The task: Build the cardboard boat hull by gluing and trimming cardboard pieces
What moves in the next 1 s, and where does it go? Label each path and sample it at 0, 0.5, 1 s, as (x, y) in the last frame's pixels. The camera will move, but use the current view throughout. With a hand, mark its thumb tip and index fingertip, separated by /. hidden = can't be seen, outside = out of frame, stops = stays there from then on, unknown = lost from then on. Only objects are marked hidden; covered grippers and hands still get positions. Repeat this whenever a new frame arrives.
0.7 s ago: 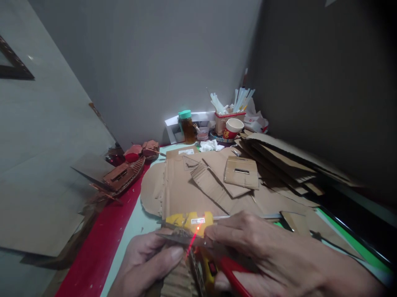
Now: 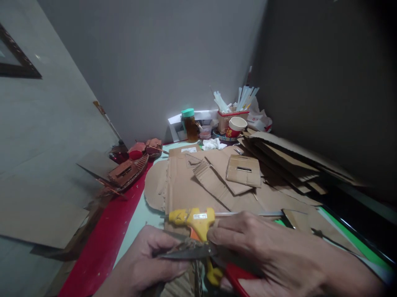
red-handled scissors: (211, 252) (209, 248) (209, 265)
left hand: (194, 262)/(196, 264) (196, 263)/(202, 262) (191, 281)/(203, 281)
right hand: (226, 285)/(221, 270) (216, 294)/(210, 259) (221, 294)/(219, 285)

